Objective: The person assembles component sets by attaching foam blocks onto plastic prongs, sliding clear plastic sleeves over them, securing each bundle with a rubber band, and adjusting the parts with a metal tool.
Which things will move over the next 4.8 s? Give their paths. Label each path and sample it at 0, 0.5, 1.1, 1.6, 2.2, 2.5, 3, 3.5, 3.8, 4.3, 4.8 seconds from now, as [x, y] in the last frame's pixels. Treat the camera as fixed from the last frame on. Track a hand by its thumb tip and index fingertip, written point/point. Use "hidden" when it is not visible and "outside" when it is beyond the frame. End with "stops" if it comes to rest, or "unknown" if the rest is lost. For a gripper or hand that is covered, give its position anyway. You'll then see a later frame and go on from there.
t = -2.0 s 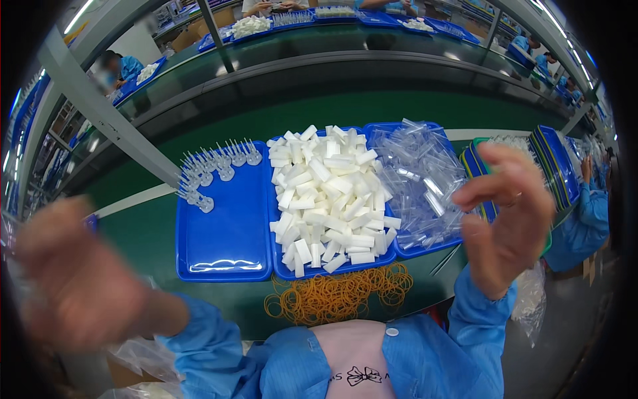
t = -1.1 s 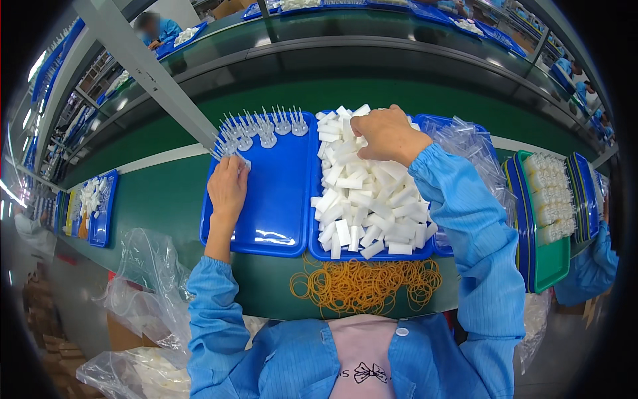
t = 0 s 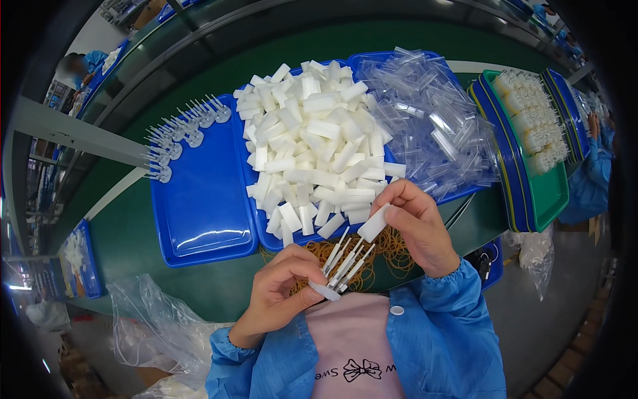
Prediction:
plastic base with prongs: [326, 289] [324, 286] [330, 284] [271, 248] [308, 277] [307, 280] [311, 281] [270, 257] [276, 270] [298, 277] [304, 276]
white foam block: [375, 223] [376, 221] [350, 265] [285, 225] [330, 268] [329, 271] [340, 275] hidden hidden hidden hidden
white foam block: hidden hidden hidden hidden [352, 218] [358, 218] [329, 272] [289, 241] [291, 253] [313, 264] [320, 265]
white foam block: hidden hidden hidden hidden hidden hidden hidden hidden [314, 195] [325, 210] [316, 246]
left hand: [323, 295]/[324, 280] [320, 291]/[321, 276] [329, 287]/[323, 270] [268, 251]/[256, 235] [305, 284]/[309, 278] [301, 289]/[308, 281] [308, 279]/[296, 263] [266, 260]/[259, 243] [268, 271]/[265, 261] [298, 284]/[297, 279] [302, 285]/[302, 277]
right hand: [387, 211]/[381, 203] [389, 208]/[382, 202] [360, 253]/[359, 248] [343, 209]/[334, 186] [372, 200]/[362, 196] [377, 198]/[367, 198] [345, 257]/[339, 255] [314, 189]/[301, 166] [334, 188]/[325, 181] [340, 190]/[329, 187] [325, 228]/[320, 225]

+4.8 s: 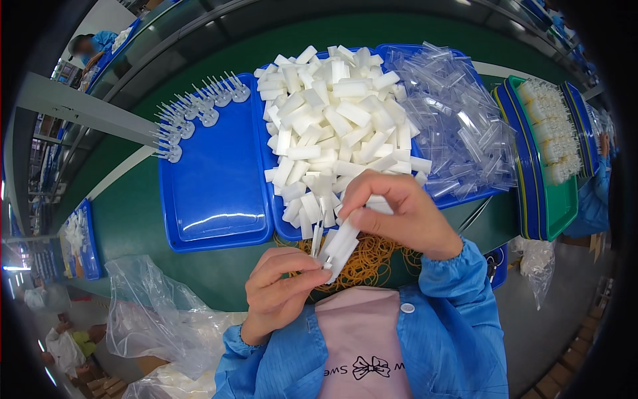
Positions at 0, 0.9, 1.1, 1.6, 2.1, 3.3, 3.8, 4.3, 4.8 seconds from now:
plastic base with prongs: [323, 269] [305, 267] [315, 277] [322, 274] [314, 265] [300, 281] [310, 275] stops
white foam block: [342, 238] [320, 246] [331, 255] [338, 260] hidden hidden hidden hidden hidden
white foam block: hidden [344, 184] [352, 183] [340, 222] [327, 244] [311, 258] [325, 255] [328, 257] hidden
white foam block: hidden hidden hidden hidden hidden [311, 174] [311, 219] [317, 237] [320, 256]
left hand: [321, 278]/[323, 270] [297, 265]/[294, 255] [309, 274]/[309, 266] [314, 281]/[319, 276] [311, 269]/[304, 257] [294, 281]/[292, 276] [306, 282]/[312, 277] [309, 288]/[319, 281] [325, 287]/[283, 250]
right hand: [354, 220]/[348, 217] [356, 184]/[357, 167] [367, 175]/[357, 158] [357, 203]/[340, 191] [332, 221]/[310, 197] [316, 173]/[302, 151] [317, 201]/[301, 191] [323, 226]/[316, 216] [325, 255]/[322, 247]

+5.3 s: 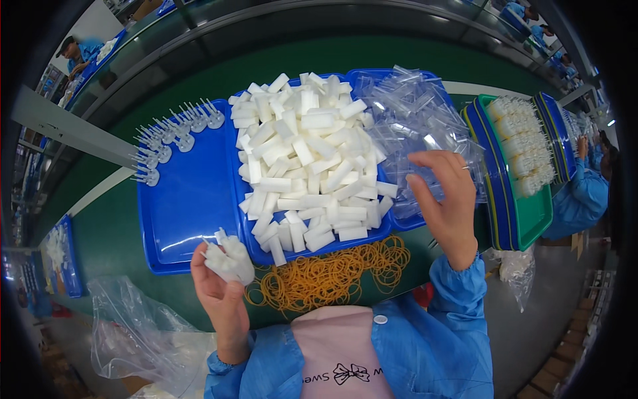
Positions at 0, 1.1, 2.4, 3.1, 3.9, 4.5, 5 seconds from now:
plastic base with prongs: [233, 271] [294, 277] [291, 276] [292, 273] [306, 272] [287, 271] [283, 269]
clear plastic sleeve: hidden [342, 247] [327, 250] [330, 240] [325, 238] [322, 236] [336, 243]
left hand: [240, 281]/[203, 244] [315, 290]/[287, 255] [312, 290]/[296, 263] [315, 284]/[301, 258] [321, 279]/[312, 259] [306, 272]/[291, 249] [293, 284]/[273, 251]
right hand: [410, 188]/[412, 162] [349, 253]/[365, 200] [325, 266]/[336, 231] [330, 254]/[340, 219] unknown

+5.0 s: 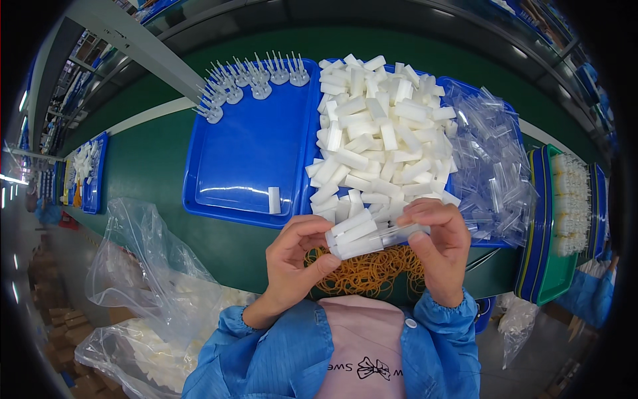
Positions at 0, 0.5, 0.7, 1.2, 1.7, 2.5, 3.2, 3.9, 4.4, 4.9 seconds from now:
plastic base with prongs: [334, 244] [343, 261] [344, 258] [315, 231] [323, 233] [356, 270] [349, 270] [353, 277] [353, 274] [353, 268]
clear plastic sleeve: [398, 234] [369, 261] [369, 259] [343, 230] [351, 235] [384, 275] [379, 275] [380, 280] [379, 278] hidden
clear plastic sleeve: hidden hidden hidden hidden [472, 184] [426, 245] [421, 250] [421, 256] [417, 259] [415, 251]
left hand: [339, 262]/[329, 224] [346, 276]/[340, 241] [349, 276]/[345, 241] [317, 243]/[308, 206] [322, 247]/[315, 210] [354, 285]/[361, 236] [347, 284]/[360, 244] [352, 290]/[368, 255] [353, 289]/[371, 258] [351, 280]/[370, 255]
right hand: [411, 236]/[419, 219] [385, 266]/[394, 254] [385, 267]/[394, 255] [469, 197]/[476, 183] [467, 193]/[482, 170] [433, 256]/[440, 225] [432, 263]/[438, 231] [430, 264]/[432, 237] [425, 267]/[428, 241] [428, 249]/[426, 232]

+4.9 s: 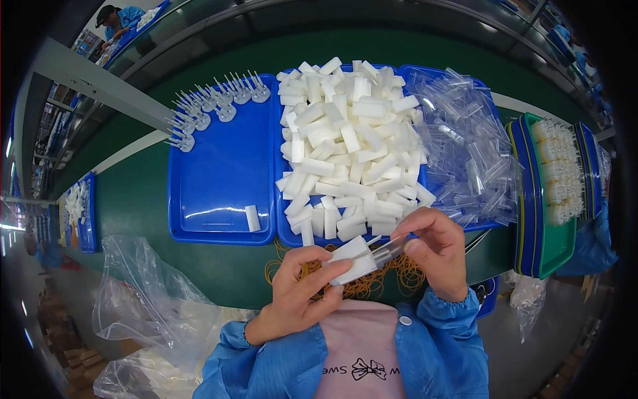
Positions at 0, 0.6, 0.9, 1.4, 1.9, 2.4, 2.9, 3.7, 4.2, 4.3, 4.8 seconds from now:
plastic base with prongs: [333, 274] [331, 277] [331, 274] [329, 271] [324, 271] [328, 255] [326, 256] [324, 262] [319, 258] [318, 258] [331, 265]
clear plastic sleeve: [392, 249] [390, 253] [387, 249] [387, 248] [381, 253] [382, 248] [380, 249] [356, 261] [350, 258] [349, 258] [360, 265]
clear plastic sleeve: hidden hidden hidden hidden hidden hidden hidden hidden hidden [456, 185] [422, 236]
left hand: [335, 286]/[346, 260] [334, 286]/[347, 267] [335, 284]/[349, 264] [333, 283]/[346, 261] [330, 284]/[337, 262] [335, 273]/[325, 233] [331, 270]/[322, 239] [329, 276]/[321, 246] [322, 273]/[315, 241] [321, 274]/[314, 241] [334, 281]/[326, 248]
right hand: [405, 245]/[402, 229] [401, 250]/[396, 237] [403, 244]/[397, 234] [402, 242]/[397, 234] [398, 246]/[401, 232] [400, 247]/[401, 234] [397, 249]/[405, 238] [395, 253]/[395, 234] [455, 196]/[458, 179] [452, 194]/[458, 178] [431, 235]/[437, 217]

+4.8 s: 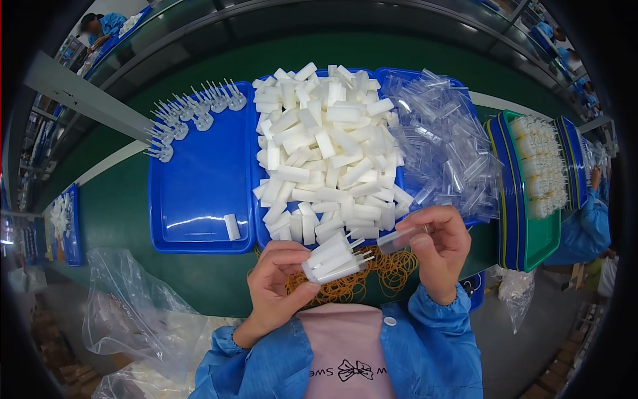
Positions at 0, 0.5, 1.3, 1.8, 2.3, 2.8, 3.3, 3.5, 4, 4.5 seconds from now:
plastic base with prongs: [311, 271] [318, 274] [322, 278] [325, 284] [320, 277] [324, 275] [326, 277] [326, 276] [327, 275] [304, 260]
clear plastic sleeve: [401, 238] [381, 244] [380, 252] [380, 255] [377, 251] [377, 248] [377, 252] [378, 252] [377, 251] [367, 246]
left hand: [315, 286]/[305, 254] [324, 292]/[312, 263] [327, 292]/[326, 252] [329, 297]/[337, 263] [324, 291]/[324, 254] [326, 287]/[332, 263] [331, 288]/[342, 264] [329, 288]/[344, 265] [332, 289]/[347, 265] [311, 274]/[294, 243]
right hand: [410, 237]/[415, 219] [386, 239]/[391, 212] [379, 256]/[390, 235] [376, 256]/[386, 236] [376, 256]/[381, 235] [383, 240]/[388, 221] [391, 236]/[401, 220] [390, 234]/[400, 218] [388, 238]/[391, 212] [378, 246]/[380, 227]

